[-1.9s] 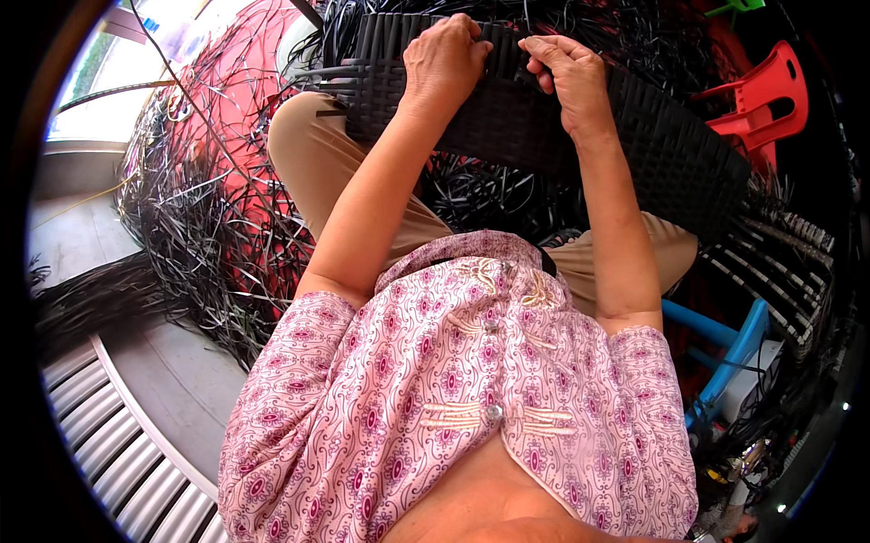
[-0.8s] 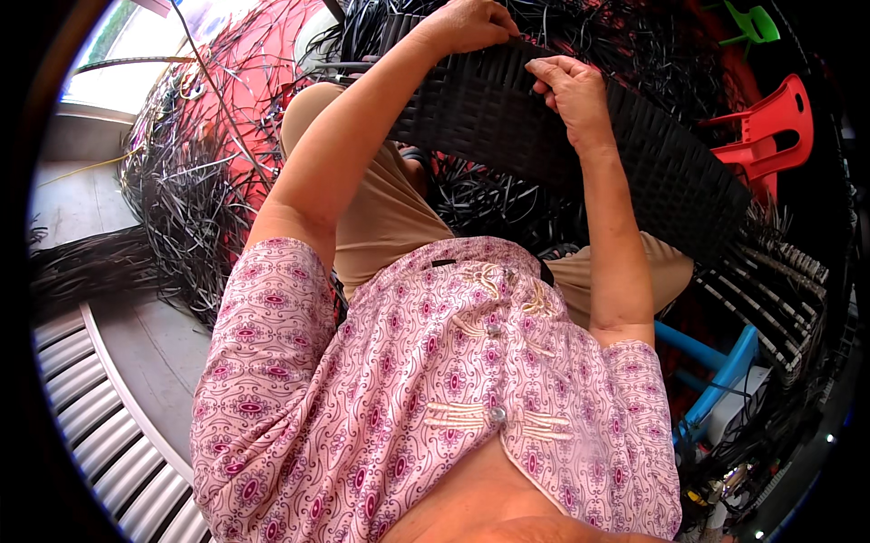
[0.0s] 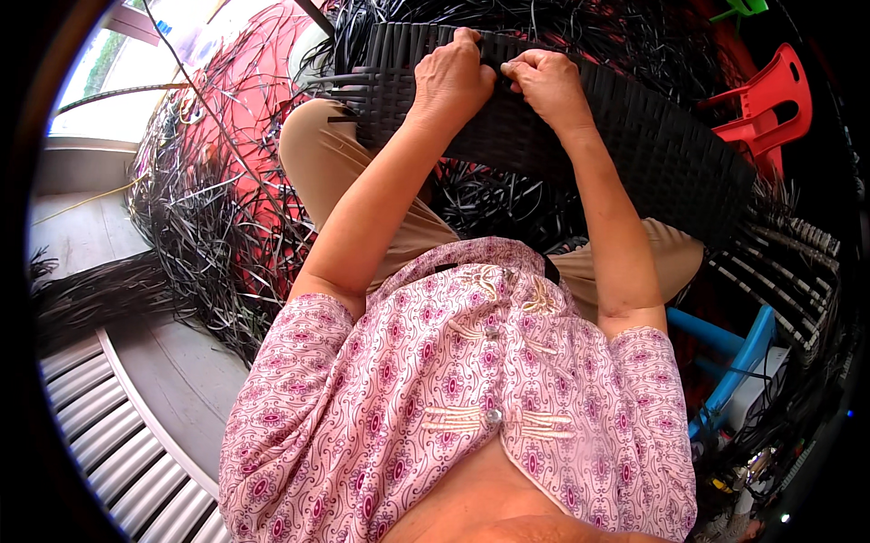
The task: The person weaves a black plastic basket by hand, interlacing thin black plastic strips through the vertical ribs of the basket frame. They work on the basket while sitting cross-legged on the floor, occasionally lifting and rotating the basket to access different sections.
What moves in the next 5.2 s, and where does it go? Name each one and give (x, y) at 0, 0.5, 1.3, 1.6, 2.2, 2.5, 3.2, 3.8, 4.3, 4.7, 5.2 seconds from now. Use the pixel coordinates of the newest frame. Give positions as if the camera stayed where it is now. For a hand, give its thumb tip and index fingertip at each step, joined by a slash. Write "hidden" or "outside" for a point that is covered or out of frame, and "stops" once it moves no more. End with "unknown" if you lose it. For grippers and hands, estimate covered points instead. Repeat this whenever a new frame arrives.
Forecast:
black woven plastic basket panel: (560, 122) (563, 121) (541, 114) (533, 113) (543, 110) (550, 114) (550, 114) (553, 115) (515, 112) (522, 108) (543, 114)
long black plastic weaving strip: (498, 71) (487, 70) (386, 48) (389, 27) (468, 49) (461, 56) (456, 62) (446, 57) (383, 29) (405, 24) (424, 46)
left hand: (480, 65)/(470, 39) (475, 66)/(466, 41) (383, 48)/(369, 34) (366, 18)/(355, 1) (447, 58)/(433, 38) (438, 57)/(430, 40) (435, 59)/(427, 42) (433, 56)/(422, 41) (360, 31)/(354, 22) (388, 35)/(380, 26) (406, 49)/(399, 36)
right hand: (506, 63)/(507, 72) (498, 67)/(506, 69) (487, 39)/(491, 16) (405, 38)/(400, 34) (488, 40)/(484, 50) (476, 50)/(481, 60) (468, 58)/(476, 64) (453, 52)/(464, 55) (400, 31)/(402, 17) (417, 25)/(422, 28) (434, 40)/(443, 41)

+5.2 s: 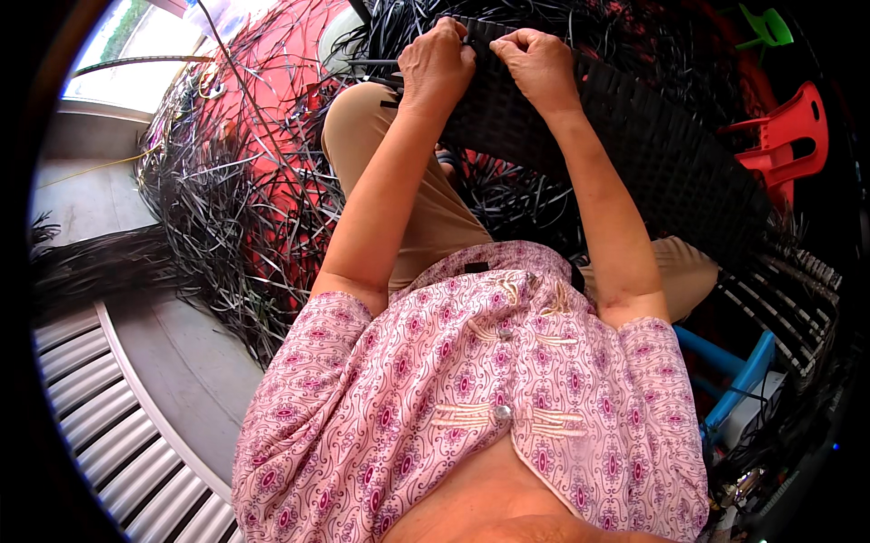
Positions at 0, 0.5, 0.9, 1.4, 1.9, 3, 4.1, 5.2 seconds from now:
black woven plastic basket panel: (601, 133) (602, 134) (600, 131) (594, 129) (581, 120) (574, 119) (572, 112) (578, 120)
long black plastic weaving strip: (483, 46) (473, 56) (471, 52) (464, 52) (429, 31) (449, 38) (445, 45) (414, 35)
left hand: (464, 47)/(458, 33) (455, 46)/(451, 36) (458, 50)/(448, 32) (456, 49)/(445, 36) (412, 29)/(404, 22) (441, 45)/(425, 27) (435, 41)/(422, 24) (409, 33)/(406, 25)
right hand: (494, 42)/(501, 44) (485, 49)/(491, 52) (479, 43)/(486, 43) (471, 46)/(480, 45) (457, 34)/(458, 17) (457, 35)/(464, 32) (449, 43)/(461, 31) (482, 80)/(490, 55)

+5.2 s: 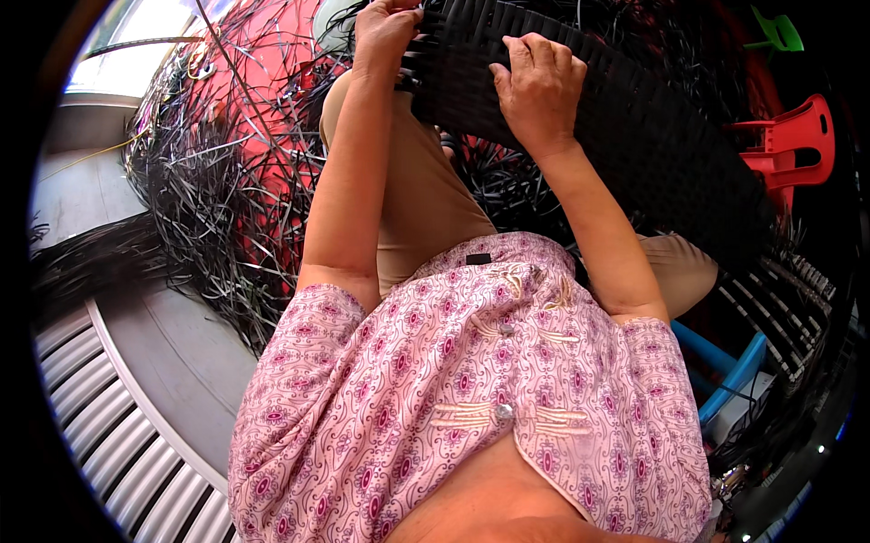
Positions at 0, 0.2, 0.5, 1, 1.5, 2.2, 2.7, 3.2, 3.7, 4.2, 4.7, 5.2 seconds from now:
black woven plastic basket panel: (601, 119) (607, 122) (610, 120) (609, 125) (616, 133) (635, 147) (636, 150) (637, 139) (631, 131) (647, 145) (646, 147) (633, 131)
left hand: (417, 12)/(414, 3) (428, 20)/(415, 9) (426, 21)/(415, 10) (414, 24)/(405, 12) (410, 22)/(402, 11) (391, 27)/(389, 11) (391, 25)/(386, 19) (400, 57)/(404, 18) (385, 26)/(378, 17) (391, 20)/(387, 13) stops
right hand: (497, 67)/(508, 41) (493, 68)/(500, 44) (496, 70)/(517, 52) (543, 92)/(568, 72) (601, 112)/(631, 106) (644, 139)/(670, 139) (673, 159)/(693, 162) (702, 173)/(719, 180) (733, 194)/(750, 198) (734, 203)/(751, 207) stops

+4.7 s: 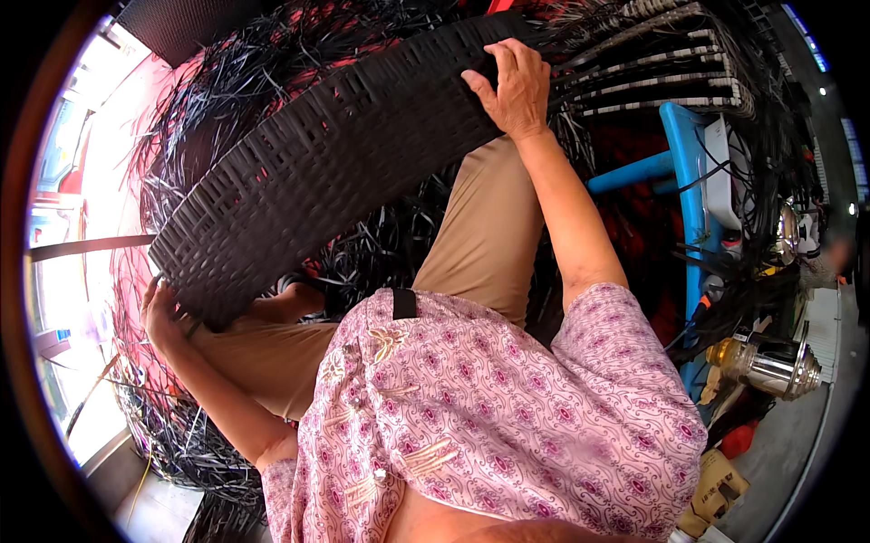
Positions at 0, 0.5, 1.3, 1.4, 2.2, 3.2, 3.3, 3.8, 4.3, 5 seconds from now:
black woven plastic basket panel: (347, 147) (318, 159) (340, 147) (342, 144) (347, 145) (356, 139) (357, 140) (356, 139) (354, 138) (333, 157)
right hand: (466, 71)/(492, 50) (477, 66)/(492, 51) (547, 32)/(553, 34) (548, 32)/(553, 37) (536, 30)/(558, 37) (551, 45)/(559, 32) (551, 46)/(555, 34) (555, 37)/(558, 31) (551, 33)/(550, 28) (549, 24)/(548, 26)

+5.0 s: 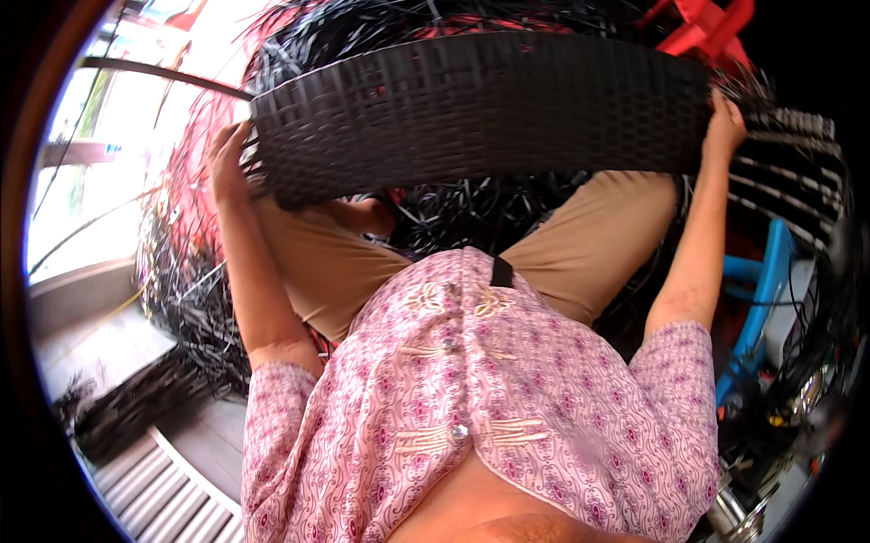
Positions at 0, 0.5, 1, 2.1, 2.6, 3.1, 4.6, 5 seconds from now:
black woven plastic basket panel: (483, 106) (473, 105) (469, 107) (472, 108) (488, 105) (487, 106) (520, 125) (514, 108)
left hand: (246, 125)/(250, 124) (249, 117)/(251, 118) (248, 119)/(249, 121) (463, 121)/(457, 85) (481, 100)/(467, 57) (448, 117)/(436, 81) (477, 85)/(469, 56) (559, 116)/(560, 89)
right hand: (716, 89)/(713, 90) (725, 87)/(721, 88) (727, 73)/(723, 75) (538, 101)/(553, 71) (529, 106)/(549, 79) (560, 87)/(583, 66) (653, 138)/(642, 132) (691, 207)/(703, 203)

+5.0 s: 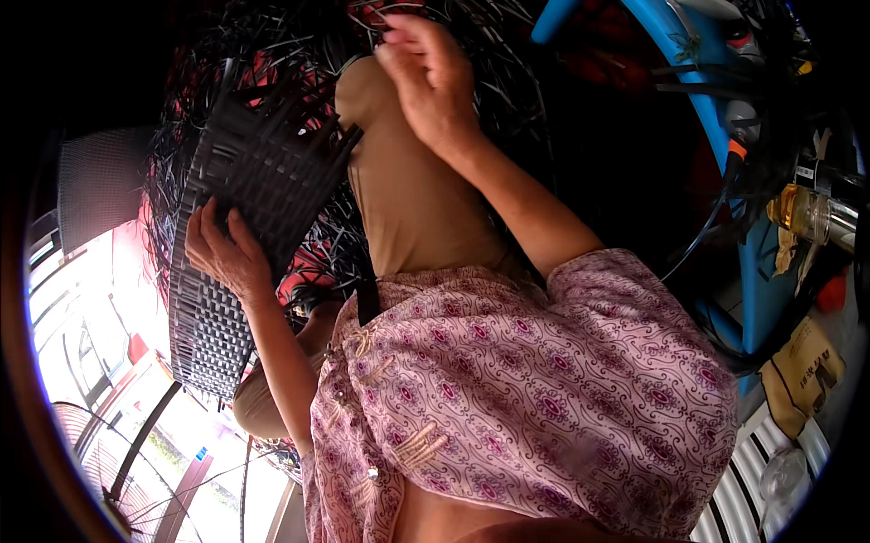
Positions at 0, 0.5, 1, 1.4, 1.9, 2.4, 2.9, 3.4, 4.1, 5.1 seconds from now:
black woven plastic basket panel: (231, 231) (228, 240) (233, 255) (237, 262) (248, 264) (216, 304) (210, 329) stops
short black plastic strip: hidden hidden hidden (574, 113) (560, 121) (324, 157) (318, 307) (357, 273) (343, 301) (328, 288)
left hand: (233, 209)/(211, 201) (221, 232)/(205, 218) (222, 249)/(203, 237) (231, 253)/(200, 243) (236, 244)/(217, 237) (232, 291)/(215, 277) (285, 340)/(276, 341) (298, 350)/(294, 353) (315, 322)/(315, 313) (313, 300)/(312, 291)
right hand: (384, 58)/(393, 31) (576, 99)/(578, 99) (570, 113)/(573, 108) (574, 117)/(576, 112) (561, 114)/(563, 117) (344, 173)/(337, 153) (356, 294)/(362, 277) (382, 273)/(376, 254) (365, 292)/(360, 286) (338, 291)/(336, 276)

